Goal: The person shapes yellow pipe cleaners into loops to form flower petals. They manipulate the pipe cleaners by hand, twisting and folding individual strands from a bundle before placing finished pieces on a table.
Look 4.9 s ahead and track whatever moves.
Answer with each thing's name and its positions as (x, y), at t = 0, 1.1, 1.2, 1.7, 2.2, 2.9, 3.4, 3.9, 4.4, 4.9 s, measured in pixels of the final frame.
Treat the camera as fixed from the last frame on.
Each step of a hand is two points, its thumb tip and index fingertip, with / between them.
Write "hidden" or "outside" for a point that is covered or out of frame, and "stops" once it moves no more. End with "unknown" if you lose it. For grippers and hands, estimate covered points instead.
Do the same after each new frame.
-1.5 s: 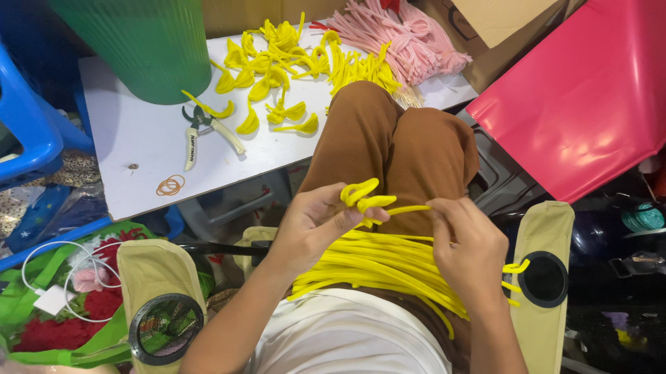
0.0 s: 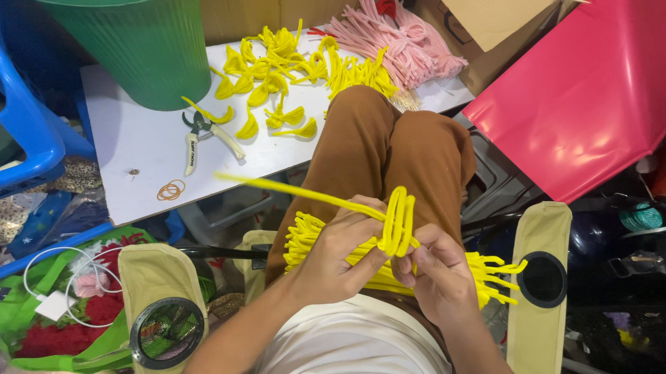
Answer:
yellow pipe cleaner petal: (398, 222) (401, 227) (400, 226) (402, 231) (390, 268) (391, 261) (392, 252) (384, 255) (378, 239) (381, 257)
left hand: (390, 246)/(399, 245) (383, 240)/(391, 240) (379, 237)/(386, 239) (387, 261)/(391, 240) (391, 279)/(407, 219) (400, 268)/(399, 255) (390, 234)/(414, 235) (395, 235)/(407, 243) (382, 223)/(374, 246) (285, 178)/(314, 168)
right hand: (418, 252)/(407, 254) (405, 248)/(403, 245) (403, 249)/(407, 252) (405, 257)/(405, 262) (409, 272)/(407, 278) (413, 260)/(412, 272) (410, 246)/(418, 256) (408, 242)/(417, 254) (430, 257)/(400, 252) (448, 244)/(427, 257)

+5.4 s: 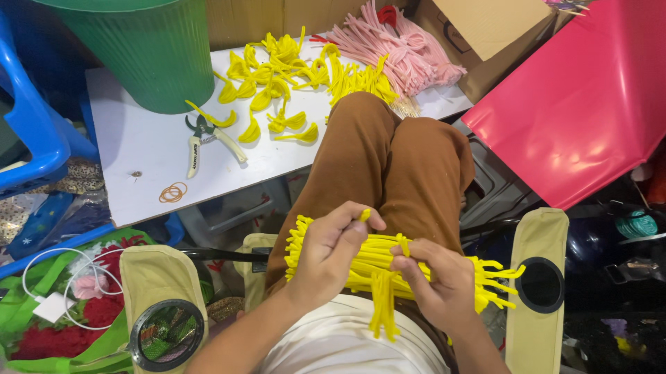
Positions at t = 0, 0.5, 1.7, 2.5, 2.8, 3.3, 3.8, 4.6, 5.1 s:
yellow pipe cleaner petal: (383, 291) (379, 297) (356, 244) (363, 269) (377, 290) (426, 264) (427, 265) (407, 256) (403, 259)
left hand: (361, 224)/(380, 230) (390, 237)/(416, 235) (309, 136)/(325, 154) (396, 144)/(400, 174) (459, 194)/(483, 212) (429, 270)/(430, 272) (411, 277)/(412, 291) (391, 264)/(389, 277) (374, 250)/(369, 267)
right hand: (399, 260)/(397, 262) (392, 260)/(390, 268) (358, 258)/(364, 269) (397, 269)/(380, 234) (393, 261)/(392, 274) (448, 248)/(443, 246) (454, 249)/(446, 253) (457, 242)/(447, 240) (453, 277)/(476, 268)

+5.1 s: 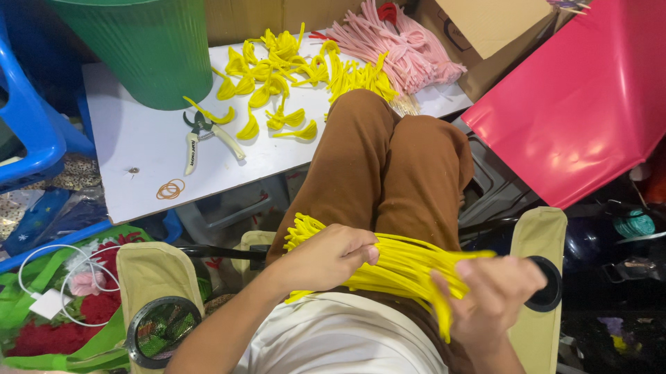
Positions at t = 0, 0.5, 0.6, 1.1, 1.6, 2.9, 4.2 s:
yellow pipe cleaner petal: (401, 260) (381, 263) (379, 263) (381, 270) (383, 268) (406, 258) (402, 291)
left hand: (372, 250)/(366, 268) (370, 252)/(369, 264) (369, 257)/(377, 267) (379, 268)/(353, 282) (378, 267)/(355, 282) (382, 262)/(380, 270) (397, 292)/(395, 315)
right hand: (450, 277)/(473, 269) (399, 282)/(391, 271) (391, 260)/(382, 246) (387, 268)/(388, 268) (397, 264)/(390, 268) (405, 262)/(415, 275) (411, 288)/(410, 290)

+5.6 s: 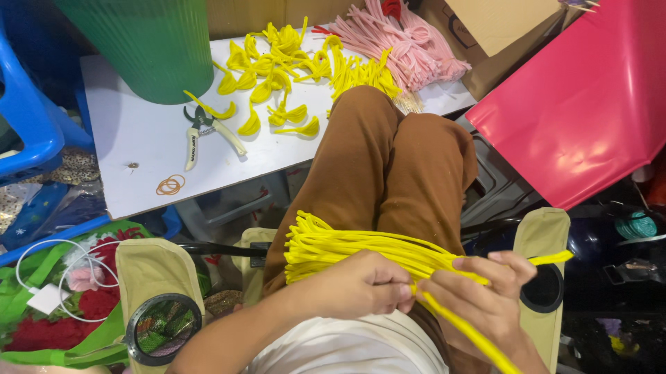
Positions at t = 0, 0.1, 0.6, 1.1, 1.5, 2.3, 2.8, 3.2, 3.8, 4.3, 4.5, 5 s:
yellow pipe cleaner petal: (414, 289) (420, 274) (419, 239) (394, 221) (392, 229) (384, 261) (396, 260) (396, 264) (417, 254) (440, 258) (444, 258) (400, 265)
left hand: (410, 292)/(403, 311) (396, 284)/(398, 291) (401, 247)/(406, 253) (393, 216)/(414, 220) (393, 223)/(415, 233) (400, 255)/(445, 259) (295, 238)/(331, 221) (370, 245)/(368, 236) (399, 255)/(407, 250) (421, 268)/(432, 245) (421, 262)/(433, 247) (407, 259)/(409, 278)
right hand: (434, 288)/(422, 290) (429, 268)/(430, 279) (429, 235)/(432, 250) (417, 249)/(414, 258) (393, 251)/(380, 231) (386, 288)/(383, 313) (405, 287)/(416, 321) (408, 291)/(428, 315) (415, 278)/(418, 304) (417, 270)/(406, 280) (417, 266)/(393, 262) (407, 289)/(412, 323)

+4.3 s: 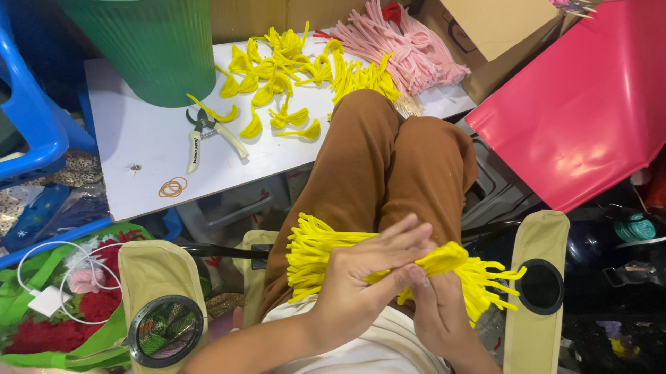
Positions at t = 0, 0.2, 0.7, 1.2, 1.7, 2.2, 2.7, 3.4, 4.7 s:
yellow pipe cleaner petal: (439, 260) (443, 260) (399, 266) (400, 278) (375, 291) (387, 309) (396, 283) (386, 288) (393, 292)
left hand: (421, 270)/(432, 247) (421, 264)/(433, 249) (407, 261)/(409, 280) (386, 258)/(385, 268) (415, 293)/(405, 311) (417, 308)/(417, 321) (402, 287)/(393, 306) (395, 287)/(383, 307) (392, 295)/(378, 314)
right hand: (417, 273)/(405, 282) (416, 268)/(393, 265) (407, 290)/(412, 324) (419, 300)/(410, 305) (404, 297)/(412, 315) (420, 318)/(446, 301) (414, 276)/(419, 284) (447, 278)/(447, 267) (429, 283)/(418, 284)

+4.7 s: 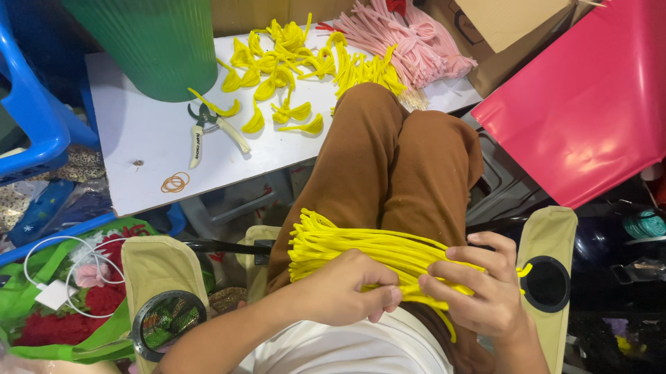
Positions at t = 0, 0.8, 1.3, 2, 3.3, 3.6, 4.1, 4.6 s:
yellow pipe cleaner petal: (398, 291) (388, 242) (389, 273) (384, 238) (384, 223) (379, 233) (400, 271) (419, 320)
left hand: (397, 294)/(383, 313) (374, 244)/(372, 250) (386, 268)/(382, 288) (370, 247)/(376, 252) (378, 224)/(382, 238) (370, 244)/(371, 250) (384, 266)/(371, 275) (409, 326)/(404, 297)
right hand: (435, 283)/(423, 284) (414, 248)/(402, 247) (409, 261)/(400, 267) (403, 249)/(395, 243) (393, 225)/(396, 230) (399, 244)/(386, 243) (396, 259)/(410, 273) (416, 314)/(425, 308)

